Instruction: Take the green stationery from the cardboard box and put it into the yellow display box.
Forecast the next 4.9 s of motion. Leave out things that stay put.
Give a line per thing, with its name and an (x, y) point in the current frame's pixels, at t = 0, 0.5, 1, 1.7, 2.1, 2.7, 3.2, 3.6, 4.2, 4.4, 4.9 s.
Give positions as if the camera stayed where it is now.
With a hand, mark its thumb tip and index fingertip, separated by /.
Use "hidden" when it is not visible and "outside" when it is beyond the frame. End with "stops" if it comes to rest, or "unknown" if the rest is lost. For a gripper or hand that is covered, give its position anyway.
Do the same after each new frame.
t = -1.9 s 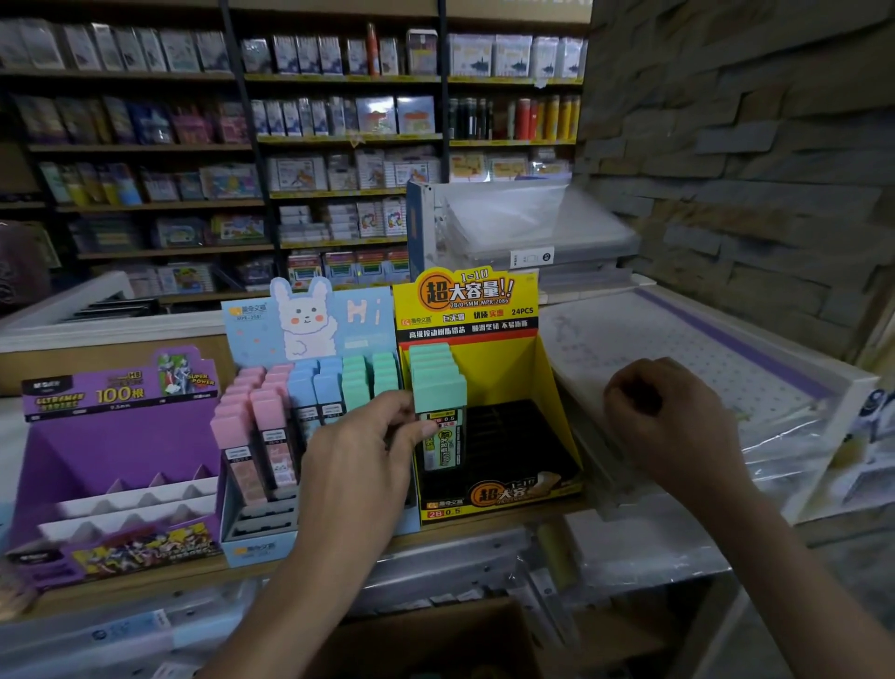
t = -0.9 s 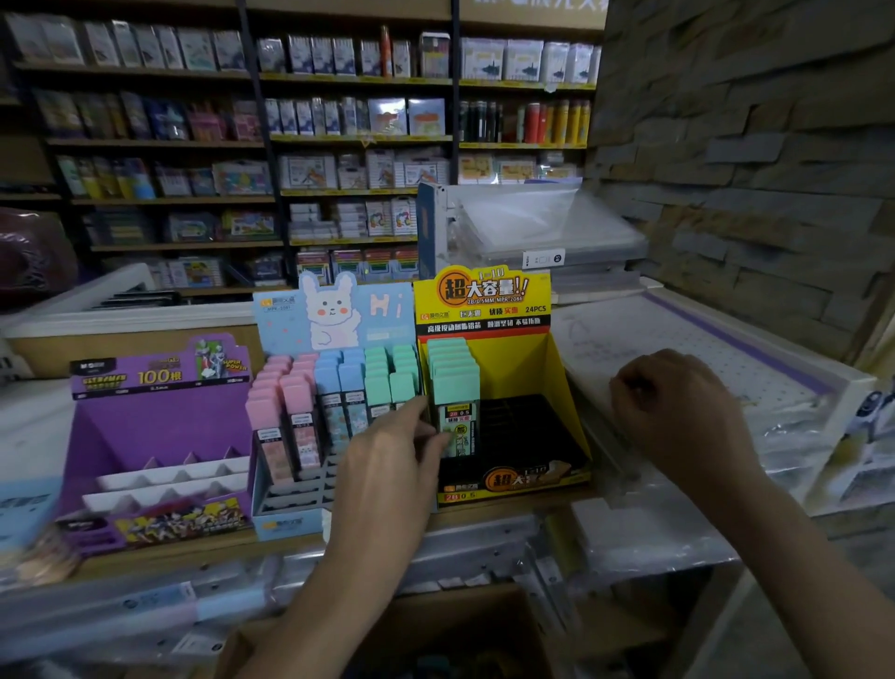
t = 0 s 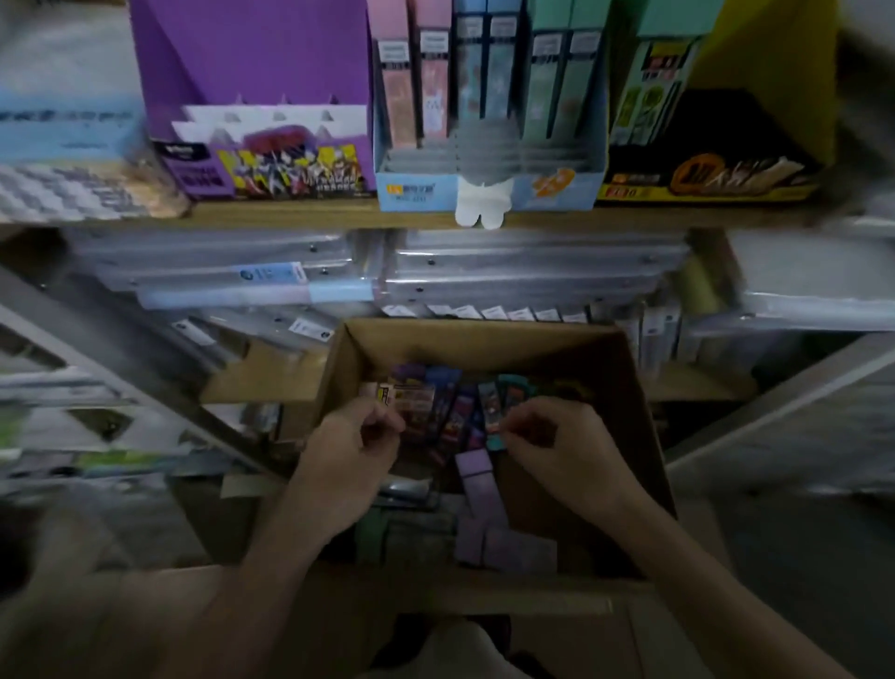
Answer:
green-capped pencil lead case: hidden hidden hidden (441, 495) (471, 435) (500, 363) (540, 326) (747, 216) outside outside outside
green-capped pencil lead case: hidden hidden hidden hidden (488, 414) (465, 387) (495, 340) (678, 217) (701, 122) (722, 77) (694, 55)
left hand: (393, 434)/(400, 435) (389, 532)/(400, 490) (386, 542)/(393, 500) (418, 485)/(415, 460) (434, 418)/(426, 398) (488, 369)/(509, 357) (525, 338)/(548, 313) (727, 221)/(728, 173) (709, 117)/(730, 87) (719, 84)/(767, 39) (702, 66)/(704, 15)
right hand: (503, 436)/(501, 435) (486, 530)/(480, 502) (434, 555)/(442, 514) (453, 513)/(462, 500) (486, 449)/(490, 444) (507, 378)/(490, 381) (546, 354)/(541, 339) (774, 179)/(765, 197) outside outside outside

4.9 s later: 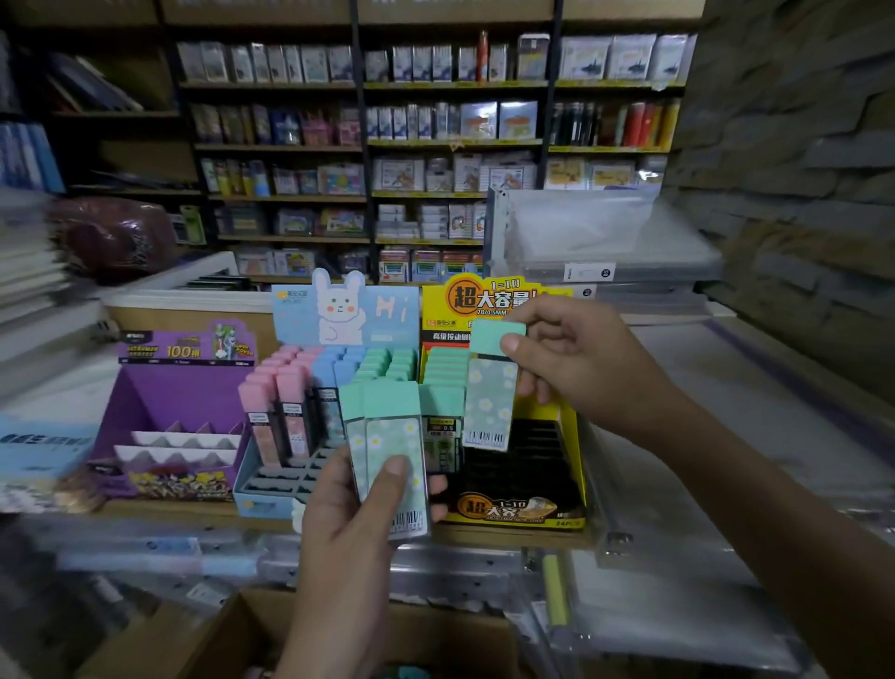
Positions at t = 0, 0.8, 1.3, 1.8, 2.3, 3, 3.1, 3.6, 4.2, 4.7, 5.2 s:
green-capped pencil lead case: (492, 385) (439, 438) (439, 444) hidden hidden hidden hidden hidden hidden hidden hidden
green-capped pencil lead case: (396, 456) (376, 483) (386, 491) (415, 502) (453, 432) (438, 444) (439, 443) (434, 455) stops
green-capped pencil lead case: (355, 438) (334, 470) (342, 482) (365, 492) (334, 512) (326, 506) (327, 506) (334, 500) (434, 368) (503, 339) (501, 376)
left hand: (400, 464)/(403, 433) (378, 497)/(378, 460) (388, 504)/(387, 471) (414, 517)/(404, 478) (332, 510)/(355, 490) (324, 502)/(338, 474) (324, 502)/(338, 473) (338, 495)/(342, 483) (442, 366)/(419, 287) (493, 312)/(491, 310) (497, 348)/(510, 340)
right hand: (508, 339)/(503, 336) (458, 402)/(447, 381) (458, 408)/(442, 394) (442, 434)/(443, 426) (480, 389)/(482, 376) (453, 413)/(448, 396) (455, 413)/(449, 399) (448, 428)/(438, 414) (549, 381)/(541, 363) (628, 417)/(631, 427) (630, 417)/(631, 426)

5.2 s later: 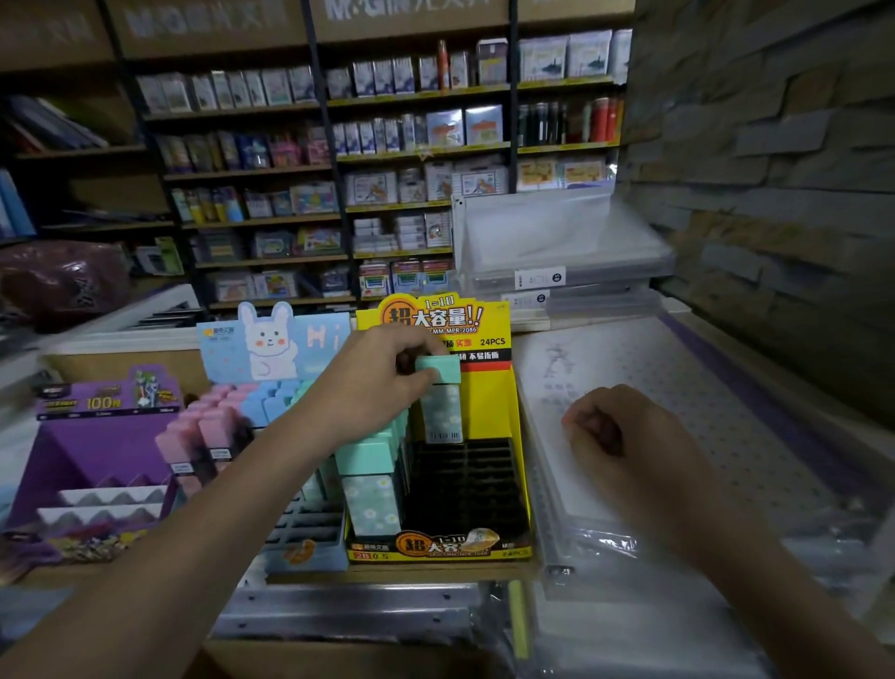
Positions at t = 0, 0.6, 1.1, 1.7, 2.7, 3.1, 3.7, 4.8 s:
left hand: (435, 369)/(447, 360) (429, 369)/(445, 361) (421, 365)/(437, 369) (350, 439)/(355, 431) outside outside outside outside
right hand: (576, 431)/(576, 442) (576, 433)/(576, 440) (578, 434)/(576, 442) (494, 435)/(487, 439) outside outside outside outside

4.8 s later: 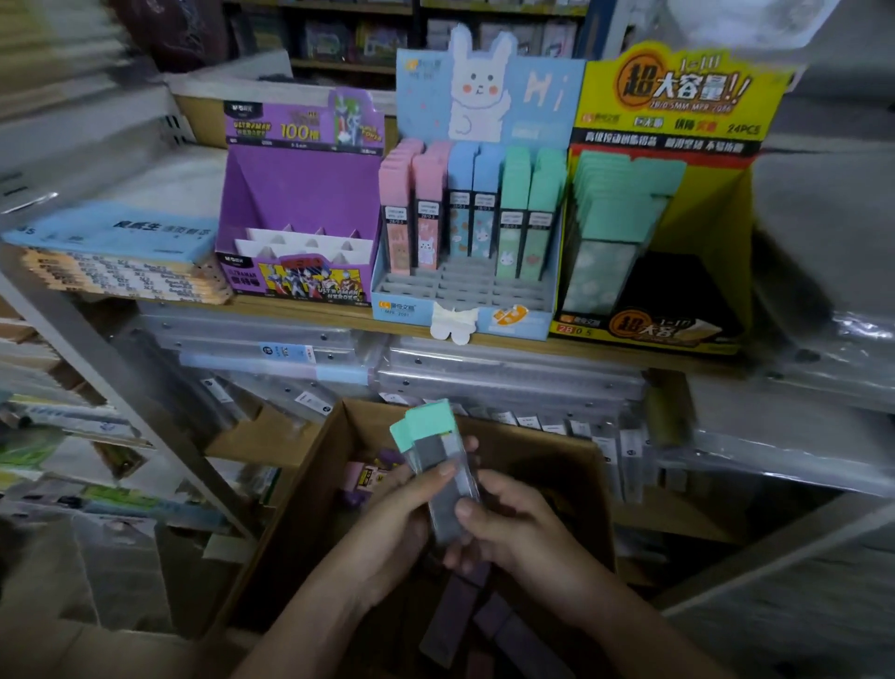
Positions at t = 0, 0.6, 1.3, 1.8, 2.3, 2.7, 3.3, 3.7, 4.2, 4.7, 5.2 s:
green-capped pencil lead case: (443, 470) (543, 418) (719, 316) (731, 222) (701, 174) (686, 194) (682, 196) (682, 195) (662, 204) (699, 188) hidden
green-capped pencil lead case: hidden (567, 387) outside outside (719, 213) (780, 198) (785, 203) (785, 205) (784, 202) (854, 178) outside
green-capped pencil lead case: (410, 455) (491, 406) (675, 292) (631, 245) (562, 243) (591, 240) (591, 244) (590, 246) (588, 243) (617, 248) (656, 264)
left hand: (459, 467)/(477, 449) (560, 415)/(559, 397) (747, 290)/(753, 290) (700, 246)/(705, 265) (600, 255)/(628, 244) (637, 250)/(649, 234) (643, 254)/(645, 238) (641, 256)/(646, 238) (641, 258)/(646, 240) (684, 240)/(670, 232) (690, 210)/(691, 229)
right hand: (453, 503)/(437, 487) (586, 443)/(588, 449) (717, 247)/(746, 295) (768, 177)/(736, 160) (730, 135)/(726, 131) (702, 162)/(705, 139) (699, 169)/(716, 140) (699, 168)/(717, 141) (694, 169)/(680, 158) (749, 128)/(730, 126) (761, 139)/(753, 121)

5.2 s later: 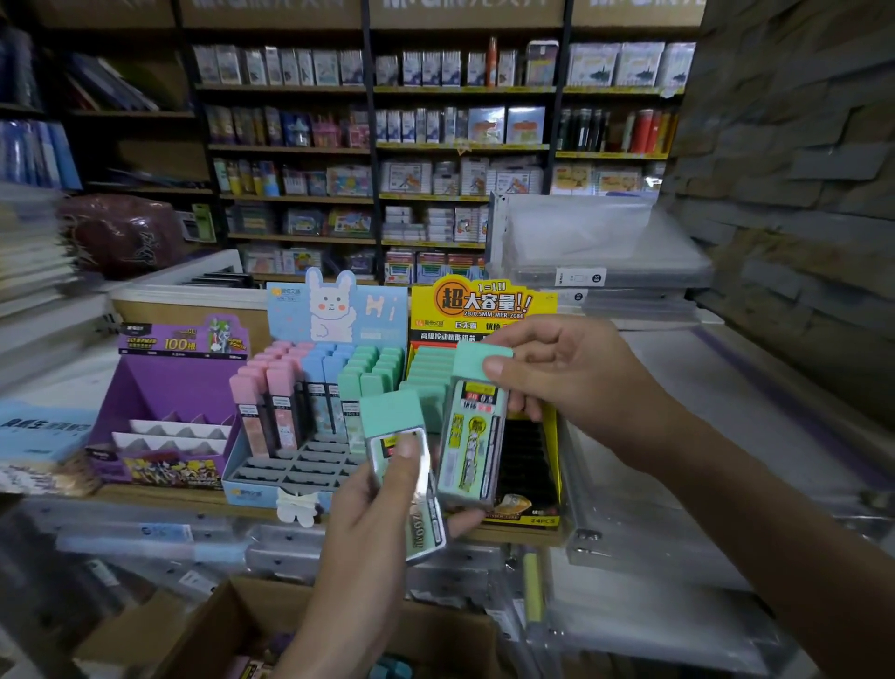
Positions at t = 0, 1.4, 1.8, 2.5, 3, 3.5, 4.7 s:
green-capped pencil lead case: (474, 423) (474, 396) (470, 404) (510, 405) (510, 405) hidden hidden
green-capped pencil lead case: (404, 473) (377, 479) (380, 476) (449, 358) (476, 359) (475, 402) (474, 413)
left hand: (417, 432)/(444, 436) (376, 455)/(400, 450) (378, 450)/(398, 440) (461, 342)/(462, 311) (487, 336)/(492, 321) (482, 374)/(487, 362) (475, 371)/(477, 374)
right hand: (488, 366)/(487, 350) (495, 354)/(484, 350) (503, 368)/(487, 367) (605, 394)/(612, 416) (647, 446)/(640, 444) stops

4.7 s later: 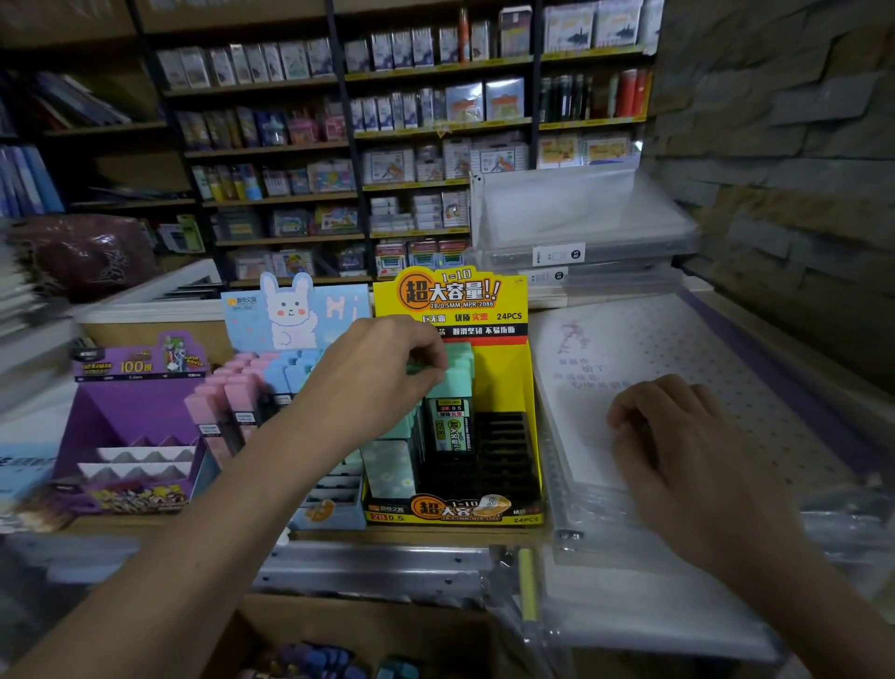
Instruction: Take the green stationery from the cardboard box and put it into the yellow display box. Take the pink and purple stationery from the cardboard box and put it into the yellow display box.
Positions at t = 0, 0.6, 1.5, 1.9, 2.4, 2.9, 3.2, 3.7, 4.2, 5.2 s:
left hand: (441, 367)/(443, 370) (348, 444)/(360, 442) outside outside outside outside outside outside outside outside/(352, 678)
right hand: (622, 435)/(616, 433) (551, 456)/(528, 454) outside outside outside outside outside outside outside outside/(339, 668)

